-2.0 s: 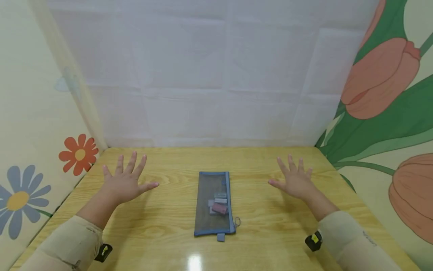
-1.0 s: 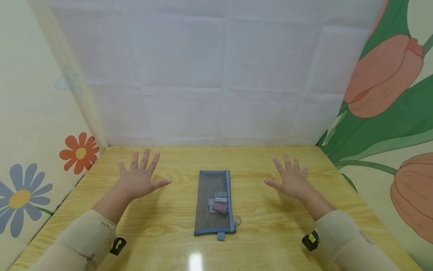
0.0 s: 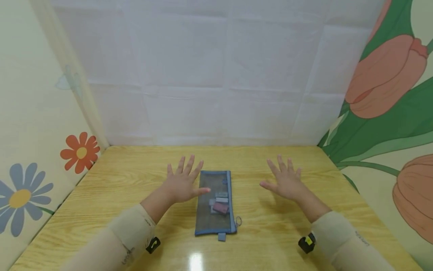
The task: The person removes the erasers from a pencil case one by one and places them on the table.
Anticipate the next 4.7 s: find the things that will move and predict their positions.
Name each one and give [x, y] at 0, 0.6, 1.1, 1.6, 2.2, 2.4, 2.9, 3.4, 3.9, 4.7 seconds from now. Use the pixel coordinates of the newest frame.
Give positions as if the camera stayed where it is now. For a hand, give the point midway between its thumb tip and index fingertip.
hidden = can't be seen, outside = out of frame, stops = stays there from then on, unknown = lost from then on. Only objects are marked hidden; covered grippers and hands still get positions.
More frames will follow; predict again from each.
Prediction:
left hand: [198, 175] [218, 189] unknown

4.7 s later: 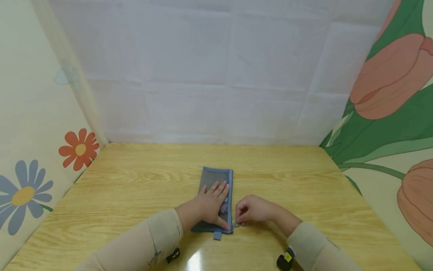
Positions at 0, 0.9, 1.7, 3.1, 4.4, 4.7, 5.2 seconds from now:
right hand: [230, 221] [231, 214] [230, 201] [231, 178] [234, 173] [235, 174] [234, 179]

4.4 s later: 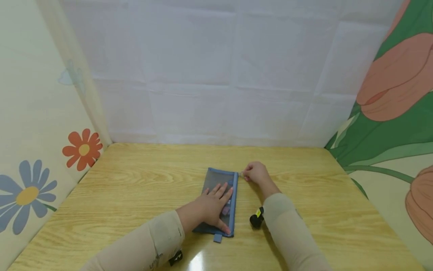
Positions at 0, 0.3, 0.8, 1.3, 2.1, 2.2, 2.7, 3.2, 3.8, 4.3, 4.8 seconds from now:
blue mesh pencil case: [218, 202] [218, 202] [217, 202] [217, 202] [218, 202] [218, 202] [219, 200] [218, 198] [215, 197] [214, 196] [207, 196]
right hand: [237, 174] [238, 175] [237, 181] [234, 185] [227, 185] [227, 186] [226, 187] [227, 189] [225, 192] stops

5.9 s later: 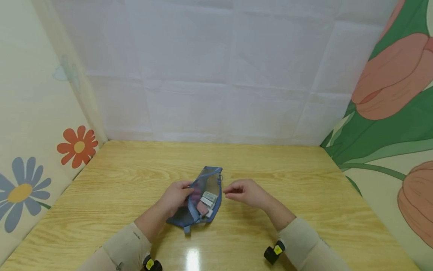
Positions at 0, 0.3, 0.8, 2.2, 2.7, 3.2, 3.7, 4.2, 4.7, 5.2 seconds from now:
pale green eraser: [210, 196] [210, 196] [210, 196] [211, 192] [211, 192] [213, 190] [236, 172] [247, 170] [251, 175] [251, 176]
right hand: [218, 195] [217, 194] [216, 193] [208, 196] [207, 195] [212, 192] [233, 174] [244, 172] [248, 176] [248, 177]

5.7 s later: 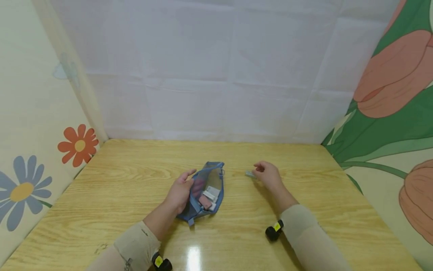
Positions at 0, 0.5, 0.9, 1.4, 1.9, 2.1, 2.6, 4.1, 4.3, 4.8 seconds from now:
white eraser: [210, 195] [210, 195] [210, 195] [210, 195] [210, 190] [210, 190] [211, 188] [247, 175] stops
right hand: [246, 169] [225, 176] [212, 187] [207, 191] [206, 193] [206, 193] [208, 190] [244, 178] stops

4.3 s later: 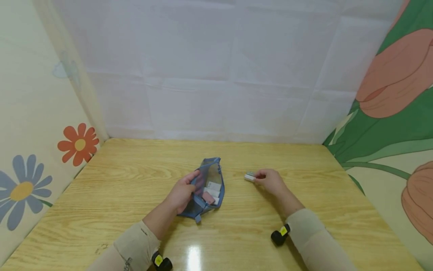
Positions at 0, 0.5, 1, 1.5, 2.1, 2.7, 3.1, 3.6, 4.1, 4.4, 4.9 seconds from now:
pink eraser: [208, 198] [208, 198] [208, 198] [208, 198] [208, 198] [208, 198] [209, 199] [209, 197] [210, 194] [212, 193] [227, 183]
right hand: [247, 179] [246, 180] [247, 180] [244, 176] [229, 178] [209, 191] [203, 199] [205, 197] [207, 195] [208, 194] [224, 184]

